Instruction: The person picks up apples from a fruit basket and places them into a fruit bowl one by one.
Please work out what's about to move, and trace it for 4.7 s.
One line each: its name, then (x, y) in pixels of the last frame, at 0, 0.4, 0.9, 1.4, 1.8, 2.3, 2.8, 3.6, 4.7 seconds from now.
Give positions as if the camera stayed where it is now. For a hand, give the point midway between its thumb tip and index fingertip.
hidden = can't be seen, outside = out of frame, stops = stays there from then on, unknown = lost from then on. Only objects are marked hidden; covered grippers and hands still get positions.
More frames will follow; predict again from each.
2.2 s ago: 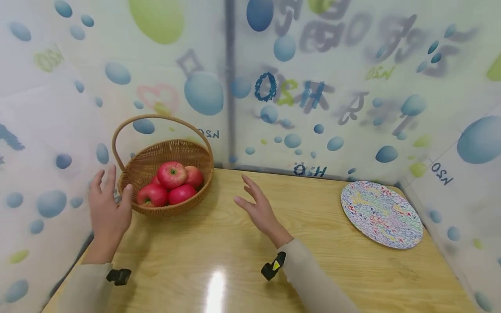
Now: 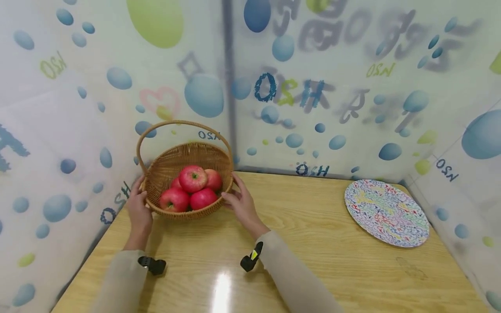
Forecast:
wicker basket with handle: (189, 179) (202, 181) (217, 182) (233, 185) (246, 186) (258, 186) (276, 185) (290, 185) (293, 185)
red apple: (193, 178) (207, 180) (221, 182) (237, 184) (250, 186) (262, 186) (279, 185) (294, 184) (297, 183)
red apple: (212, 180) (226, 181) (238, 183) (254, 185) (267, 186) (279, 187) (296, 186) (311, 186) (312, 183)
red apple: (177, 184) (191, 185) (205, 186) (220, 187) (233, 188) (244, 189) (260, 188) (275, 186) (278, 186)
left hand: (138, 183) (153, 184) (168, 187) (186, 189) (199, 189) (213, 187) (231, 185) (248, 183) (254, 182)
right hand: (223, 182) (238, 184) (252, 188) (269, 191) (282, 192) (296, 193) (312, 191) (328, 191) (341, 187)

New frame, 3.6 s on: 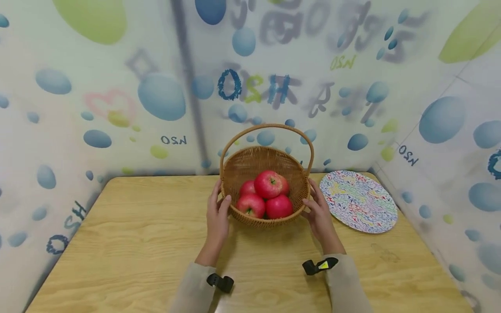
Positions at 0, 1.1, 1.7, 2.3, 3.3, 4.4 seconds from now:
red apple: (268, 184) (271, 183) (271, 183) (271, 183) (272, 183) (290, 180)
right hand: (303, 187) (315, 183) (291, 172) (268, 173) (261, 180) (283, 175)

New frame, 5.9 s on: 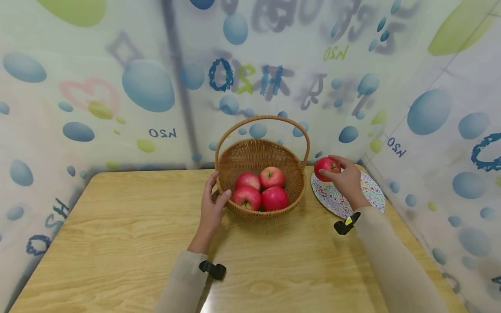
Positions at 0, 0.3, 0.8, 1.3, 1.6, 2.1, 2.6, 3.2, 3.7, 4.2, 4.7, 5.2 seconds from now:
right hand: (321, 161) (318, 164) (320, 168) (315, 171) (314, 171) (316, 169) (320, 160) (299, 150) (282, 151) (267, 157) (264, 163) (262, 169)

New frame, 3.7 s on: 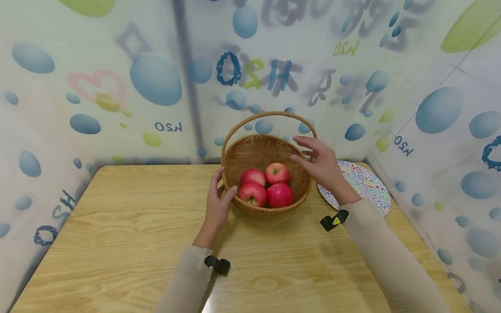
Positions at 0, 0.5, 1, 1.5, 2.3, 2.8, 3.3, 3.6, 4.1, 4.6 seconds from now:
red apple: (277, 174) (277, 174) (277, 174) (277, 174) (277, 173) (277, 173) (277, 167) (276, 165) (283, 164) (302, 167)
right hand: (289, 148) (274, 153) (270, 159) (267, 165) (265, 169) (266, 170) (267, 164) (269, 160) (275, 159) (298, 162)

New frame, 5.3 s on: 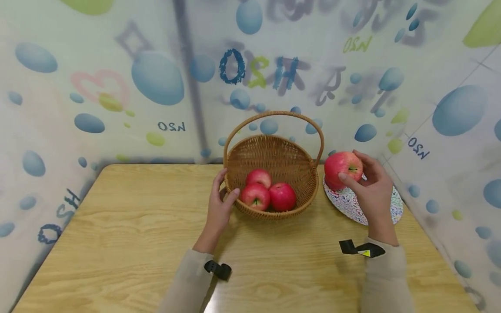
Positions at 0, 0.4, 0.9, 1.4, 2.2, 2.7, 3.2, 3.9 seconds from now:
red apple: (344, 170) (360, 168) (368, 176) (366, 184) (364, 192) (363, 191) (365, 188) (362, 176)
right hand: (343, 163) (361, 161) (367, 167) (368, 175) (363, 181) (364, 185) (365, 180) (360, 169)

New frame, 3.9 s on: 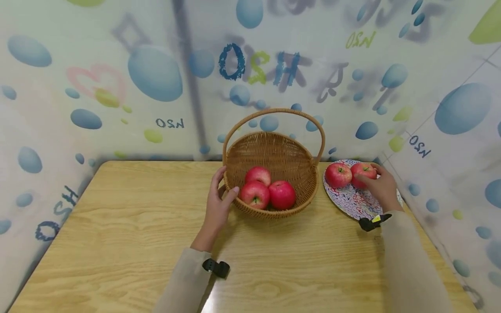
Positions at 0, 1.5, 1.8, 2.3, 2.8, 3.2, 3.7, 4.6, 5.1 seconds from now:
right hand: (360, 168) (353, 142) (323, 148) (275, 152) (254, 156) (250, 161) (252, 165) stops

